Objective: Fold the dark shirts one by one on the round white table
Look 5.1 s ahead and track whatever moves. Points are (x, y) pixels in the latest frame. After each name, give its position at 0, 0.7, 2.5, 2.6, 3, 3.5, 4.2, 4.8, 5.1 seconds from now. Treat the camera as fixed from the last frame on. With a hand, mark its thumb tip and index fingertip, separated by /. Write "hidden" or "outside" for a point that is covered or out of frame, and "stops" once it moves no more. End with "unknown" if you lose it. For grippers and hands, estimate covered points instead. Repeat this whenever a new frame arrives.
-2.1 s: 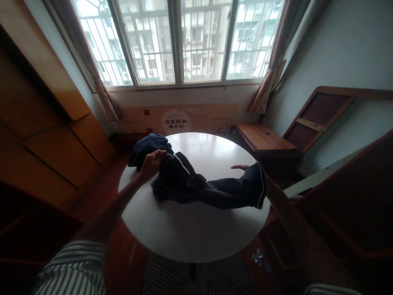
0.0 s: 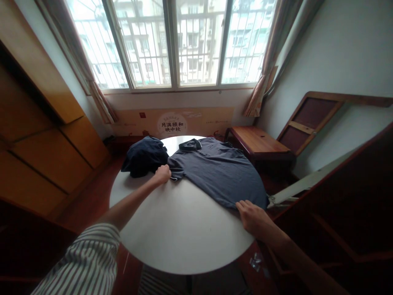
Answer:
dark gray-blue polo shirt with white trim: (218, 174) (205, 192) (203, 192) (203, 191) (203, 191) (196, 192) (195, 189) stops
left hand: (170, 170)/(169, 170) (149, 135)/(149, 129) (188, 151)/(186, 149) (188, 151)/(186, 149) (188, 151)/(186, 149) (179, 152)/(180, 151) (145, 142)/(144, 141) (178, 220)/(175, 212) (160, 241)/(172, 234)
right hand: (245, 211)/(238, 214) (163, 226)/(164, 223) (213, 145)/(219, 142) (219, 145)/(230, 142) (227, 145)/(230, 144) (209, 175)/(209, 169) (226, 232)/(212, 228) (217, 232)/(207, 229) (215, 228)/(203, 225)

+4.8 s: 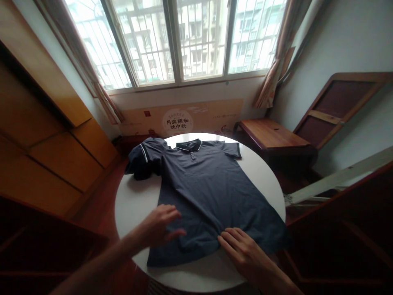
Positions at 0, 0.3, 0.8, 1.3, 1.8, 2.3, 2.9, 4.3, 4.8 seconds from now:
dark gray-blue polo shirt with white trim: (206, 193) (203, 192) (198, 198) (197, 202) (199, 198) (199, 201) (199, 201) (199, 198) (200, 195)
left hand: (184, 230)/(180, 220) (165, 251)/(178, 244) (139, 272)/(148, 274) (189, 171)/(188, 167) (193, 153)/(191, 148) (186, 152)/(186, 147) (187, 149)/(190, 148) (183, 146)/(184, 141) (187, 144)/(187, 136)
right hand: (227, 244)/(216, 240) (225, 240)/(211, 235) (271, 256)/(262, 258) (204, 172)/(201, 167) (197, 155)/(198, 151) (200, 154)/(200, 148) (199, 154)/(199, 150) (208, 146)/(207, 143) (221, 140)/(224, 137)

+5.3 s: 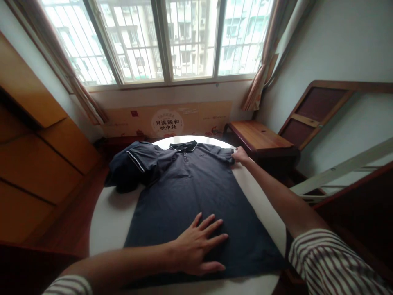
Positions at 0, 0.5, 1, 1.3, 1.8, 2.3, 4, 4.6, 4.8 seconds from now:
dark gray-blue polo shirt with white trim: (193, 199) (193, 202) (194, 206) (194, 210) (196, 206) (197, 206) (196, 205) stops
left hand: (224, 273)/(229, 235) (197, 275)/(211, 262) (172, 277)/(195, 271) (169, 283)/(178, 268) (143, 158)/(132, 156) (162, 154)/(168, 150) (168, 169)/(168, 170) stops
right hand: (230, 154)/(235, 148) (231, 204)/(231, 198) (281, 274)/(262, 270) (277, 266)/(271, 277) (156, 238)/(152, 228) (156, 235)/(151, 223) (225, 147)/(227, 146) (213, 151)/(218, 150) (212, 149)/(215, 148)

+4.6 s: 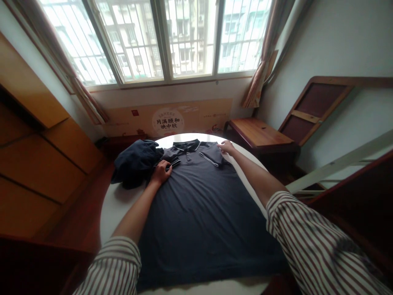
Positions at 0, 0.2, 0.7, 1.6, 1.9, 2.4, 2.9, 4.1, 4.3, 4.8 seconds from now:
dark gray-blue polo shirt with white trim: (198, 201) (197, 201) (197, 200) (201, 209) (200, 212) (200, 205) (201, 205) (199, 201) (199, 201) (201, 198)
left hand: (171, 166)/(172, 166) (172, 166)/(172, 167) (171, 173)/(173, 169) (153, 215)/(150, 204) (163, 158)/(165, 159) (167, 153)/(165, 152) (162, 151)/(157, 149) unknown
right hand: (215, 147)/(220, 146) (213, 145)/(216, 145) (220, 157)/(228, 159) (285, 246)/(279, 234) (207, 209)/(206, 205) (173, 198)/(174, 198) (172, 198)/(174, 198) (208, 145)/(209, 144) (208, 142)/(209, 142) (200, 173)/(199, 164)

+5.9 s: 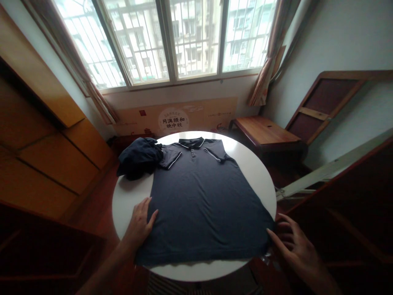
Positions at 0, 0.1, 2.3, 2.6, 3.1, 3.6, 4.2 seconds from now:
dark gray-blue polo shirt with white trim: (199, 193) (199, 194) (227, 188) (227, 188) (216, 186) (205, 186) (200, 196)
left hand: (155, 210)/(152, 198) (154, 215)/(147, 202) (229, 146)/(228, 145) (206, 161)/(200, 158) (192, 159)/(192, 162) (195, 218)/(190, 197) (160, 272)/(171, 264)

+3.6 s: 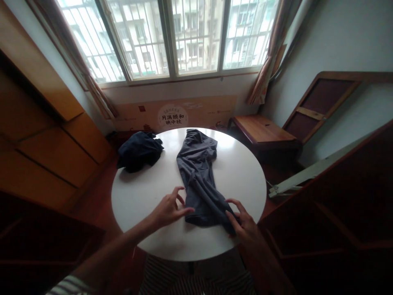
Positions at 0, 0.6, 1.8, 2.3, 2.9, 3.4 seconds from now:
dark gray-blue polo shirt with white trim: (200, 178) (195, 187) (197, 186) (197, 183) stops
left hand: (190, 207)/(186, 188) (156, 253)/(167, 246) (167, 243)/(160, 246) (182, 139)/(182, 142) (185, 136)/(185, 136) (196, 144)/(196, 139)
right hand: (225, 210)/(224, 202) (222, 233)/(222, 230) (217, 266)/(218, 255) (151, 221)/(167, 213) (171, 192)/(172, 192) (170, 194)/(170, 194)

